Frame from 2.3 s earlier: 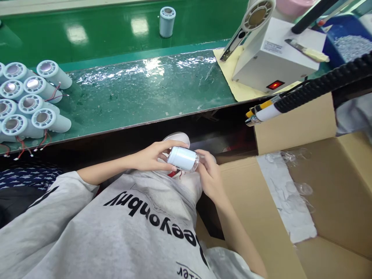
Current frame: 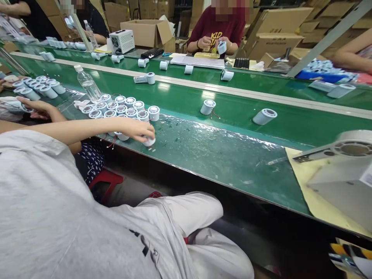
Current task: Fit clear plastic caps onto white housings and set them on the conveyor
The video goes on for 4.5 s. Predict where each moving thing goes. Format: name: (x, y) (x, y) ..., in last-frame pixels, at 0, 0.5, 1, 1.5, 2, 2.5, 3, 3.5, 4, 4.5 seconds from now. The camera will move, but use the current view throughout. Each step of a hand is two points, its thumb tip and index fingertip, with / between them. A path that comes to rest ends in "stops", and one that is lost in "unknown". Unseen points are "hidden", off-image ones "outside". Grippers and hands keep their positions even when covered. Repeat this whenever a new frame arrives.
white cylindrical housing: (149, 139) (208, 215) (223, 227) (228, 230) (278, 246) (323, 256) (275, 266) (262, 258) (252, 257) (247, 249)
clear plastic cap: hidden (235, 217) (230, 239) (234, 245) (277, 262) (309, 266) outside (261, 273) (256, 274) (257, 269)
left hand: (150, 142)/(151, 141) (219, 215)/(213, 215) (208, 240)/(232, 228) (211, 242)/(235, 223) (258, 248)/(276, 231) (292, 253)/(305, 237) (232, 259)/(272, 255) (224, 257)/(264, 255) (217, 255)/(259, 255) (228, 253)/(249, 237)
right hand: (24, 69)/(30, 116) (225, 228)/(221, 212) (232, 230)/(228, 244) (219, 247)/(229, 232) (257, 255)/(278, 256) (288, 259)/(308, 261) (250, 275)/(265, 259) (263, 273)/(254, 253) (272, 262)/(233, 253) (237, 262)/(246, 255)

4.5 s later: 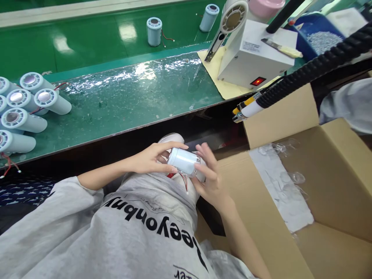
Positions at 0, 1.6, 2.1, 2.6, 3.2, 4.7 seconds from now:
white cylindrical housing: (183, 161) (124, 30) stops
white cylindrical housing: (52, 102) hidden (28, 108) (107, 123) (166, 148) (171, 158)
clear plastic cap: hidden hidden hidden (185, 151) (184, 153) (187, 160)
left hand: (179, 172)/(190, 148) (118, 50)/(106, 48) (57, 108)/(47, 108) (117, 111)/(126, 124) (173, 163)/(176, 142) (167, 174)/(182, 147)
right hand: (189, 171)/(191, 162) (275, 124)/(274, 133) unknown

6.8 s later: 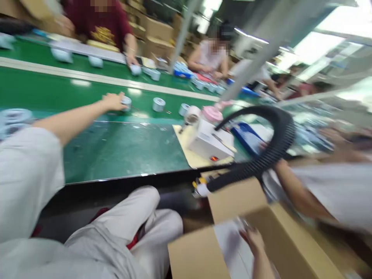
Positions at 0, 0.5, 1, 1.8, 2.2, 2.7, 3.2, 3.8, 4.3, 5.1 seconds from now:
white cylindrical housing: (125, 103) (166, 112) stops
white cylindrical housing: hidden hidden (44, 191) (120, 222) (118, 220) (128, 220) (186, 198) (143, 231) (131, 241) (129, 241)
clear plastic cap: hidden hidden (180, 237) (139, 223) (136, 224) (146, 226) (191, 205) (157, 242) (148, 249) (144, 248)
left hand: (141, 109)/(138, 104) (46, 138)/(15, 138) (79, 172)/(90, 169) (123, 238)/(140, 207) (120, 232)/(138, 203) (123, 234)/(146, 196) (189, 201)/(193, 189) (131, 251)/(159, 218) (116, 265)/(148, 228) (114, 263)/(142, 227)

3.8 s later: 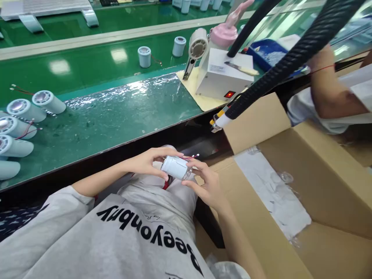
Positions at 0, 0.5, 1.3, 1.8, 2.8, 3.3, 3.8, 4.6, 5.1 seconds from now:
white cylindrical housing: (175, 167) (168, 174) (166, 176) (167, 173) (136, 107) (114, 62) stops
white cylindrical housing: (49, 102) (49, 102) (49, 102) (49, 102) (49, 106) (49, 108) (119, 128) (164, 167) (163, 172)
clear plastic cap: (189, 173) (183, 177) (179, 178) (181, 175) hidden hidden hidden hidden hidden
clear plastic cap: hidden hidden hidden hidden hidden hidden hidden (179, 167) (178, 175)
left hand: (169, 183)/(185, 157) (161, 191)/(178, 164) (159, 191)/(173, 166) (158, 190)/(174, 159) unknown
right hand: (181, 181)/(185, 166) (180, 180)/(180, 167) (179, 164)/(169, 179) (175, 185)/(174, 164) unknown

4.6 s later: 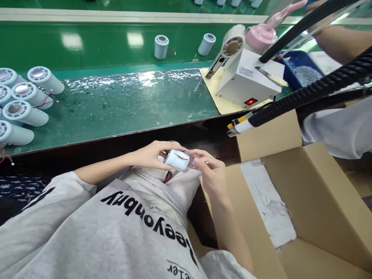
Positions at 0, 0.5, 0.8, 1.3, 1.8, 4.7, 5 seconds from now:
white cylindrical housing: (177, 160) (177, 165) (177, 167) (178, 167) (178, 168) (162, 44) (162, 44)
white cylindrical housing: hidden hidden hidden (61, 102) (61, 102) (140, 144) (167, 155)
clear plastic cap: (192, 163) (190, 170) (192, 171) (192, 171) (192, 172) hidden hidden
clear plastic cap: hidden hidden hidden hidden hidden (189, 166) (184, 158)
left hand: (175, 173)/(186, 152) (172, 180)/(189, 154) (171, 182)/(191, 156) (170, 181)/(190, 157) (169, 182)/(189, 159) (154, 131)/(155, 141) (175, 156)/(175, 154)
right hand: (190, 159)/(190, 169) (181, 178)/(185, 161) (185, 178)/(187, 160) (190, 167)/(186, 161) (195, 156)/(177, 167) (181, 170)/(178, 154) (176, 162)/(173, 160)

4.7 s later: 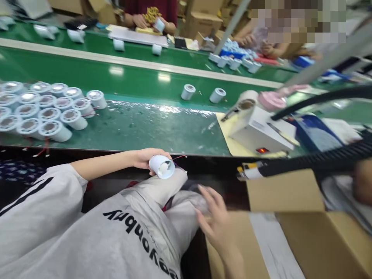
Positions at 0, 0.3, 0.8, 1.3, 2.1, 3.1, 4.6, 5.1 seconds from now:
white cylindrical housing: (162, 166) (179, 181) (184, 187) (184, 191) (185, 195) (184, 194) (176, 84) (176, 84)
clear plastic cap: (198, 198) (193, 188) (198, 194) (195, 201) (198, 204) (197, 202) hidden hidden
left hand: (172, 156)/(169, 165) (185, 184)/(185, 182) (178, 198)/(193, 184) (177, 205)/(196, 184) (175, 208)/(196, 188) (178, 206)/(195, 186) (188, 95)/(179, 108) (110, 104)/(92, 99)
right hand: (188, 200)/(188, 183) (184, 191)/(182, 187) (198, 186)/(197, 197) (185, 206)/(191, 193) (197, 199)/(194, 192) (189, 211)/(193, 189) unknown

